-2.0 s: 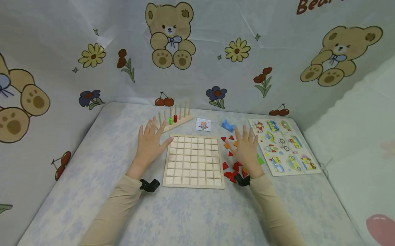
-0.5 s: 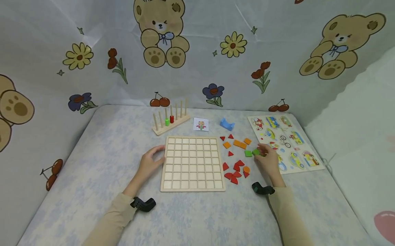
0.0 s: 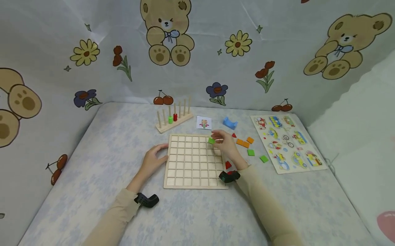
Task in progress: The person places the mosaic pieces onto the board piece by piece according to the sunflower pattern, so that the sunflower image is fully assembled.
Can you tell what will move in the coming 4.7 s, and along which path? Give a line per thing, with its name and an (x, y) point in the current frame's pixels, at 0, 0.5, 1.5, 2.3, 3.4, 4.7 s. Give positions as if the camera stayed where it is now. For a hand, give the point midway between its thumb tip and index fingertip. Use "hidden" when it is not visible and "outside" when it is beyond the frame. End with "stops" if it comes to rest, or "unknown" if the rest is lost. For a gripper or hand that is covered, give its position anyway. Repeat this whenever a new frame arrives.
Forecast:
green square tile: (211, 141) (196, 145) (196, 145) (197, 144) (241, 148) (241, 148)
right hand: (216, 138) (198, 141) (198, 143) (199, 142) (246, 138) (226, 136)

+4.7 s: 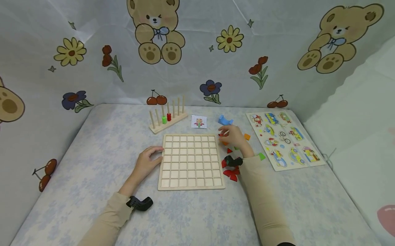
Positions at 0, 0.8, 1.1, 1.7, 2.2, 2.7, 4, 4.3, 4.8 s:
red triangle tile: (220, 135) (220, 135) (220, 135) (220, 135) (220, 135) (198, 145) stops
right hand: (221, 134) (193, 142) (192, 143) (220, 133) (221, 133) (199, 143) (227, 132) (228, 132) (222, 132)

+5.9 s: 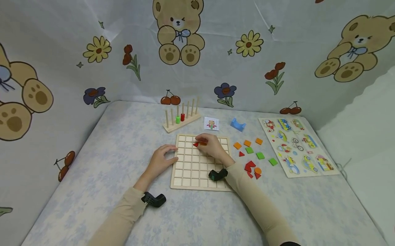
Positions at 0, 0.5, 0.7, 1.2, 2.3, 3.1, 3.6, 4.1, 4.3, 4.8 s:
orange square tile: (237, 146) (237, 146) (237, 146) (238, 146) (196, 151) stops
orange round tile: (258, 171) (258, 171) (258, 171) (258, 171) (258, 171) (258, 170) (258, 170) (234, 154) (212, 151) (203, 152)
right hand: (199, 143) (235, 141) (244, 143) (239, 146) (197, 150) (243, 154) (257, 165) (232, 152) (213, 149) (202, 151)

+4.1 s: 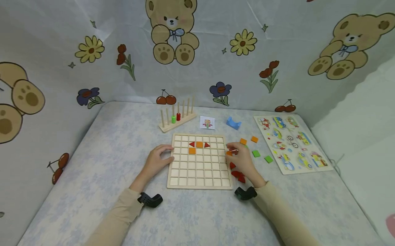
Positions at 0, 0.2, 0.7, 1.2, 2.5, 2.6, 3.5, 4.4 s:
orange square tile: (243, 141) (243, 141) (243, 141) hidden (207, 151) stops
orange square tile: (254, 139) (254, 139) (254, 139) (254, 139) (254, 139) (254, 139) hidden (239, 141)
orange round tile: (230, 153) (208, 150) (199, 151) stops
right hand: (228, 151) (209, 148) (198, 150) (227, 138) (206, 150) (206, 151) (252, 142) (241, 140)

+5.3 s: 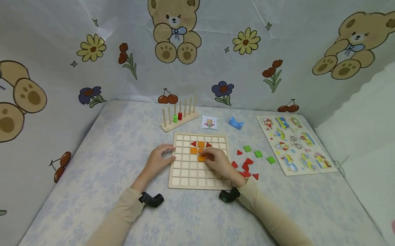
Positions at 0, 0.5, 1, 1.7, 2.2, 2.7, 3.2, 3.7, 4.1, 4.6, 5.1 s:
red triangle tile: (239, 152) (239, 152) (239, 151) (209, 158) stops
red triangle tile: (256, 176) (256, 176) (256, 176) (256, 176) (256, 176) (256, 175) (255, 173) (207, 157) (193, 157) stops
right hand: (205, 158) (239, 150) (238, 151) (207, 157) (205, 157) (245, 165) (258, 171) (210, 157) (194, 156) (204, 154) (250, 146)

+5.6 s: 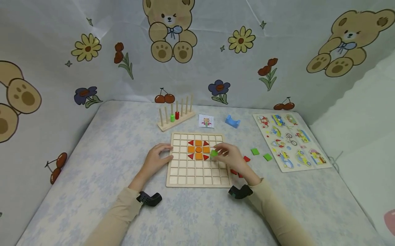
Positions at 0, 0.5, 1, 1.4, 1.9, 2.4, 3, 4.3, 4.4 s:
green square tile: (214, 154) (199, 164) stops
green square tile: (255, 151) (255, 151) (255, 151) (255, 151) (253, 151) (206, 164) (198, 171) stops
green square tile: (268, 156) (268, 156) (268, 156) (268, 156) (268, 156) (268, 156) (268, 156) (199, 180) (198, 181)
right hand: (217, 152) (201, 164) (201, 163) (233, 146) (255, 149) (209, 163) (213, 165) (202, 180) (200, 182)

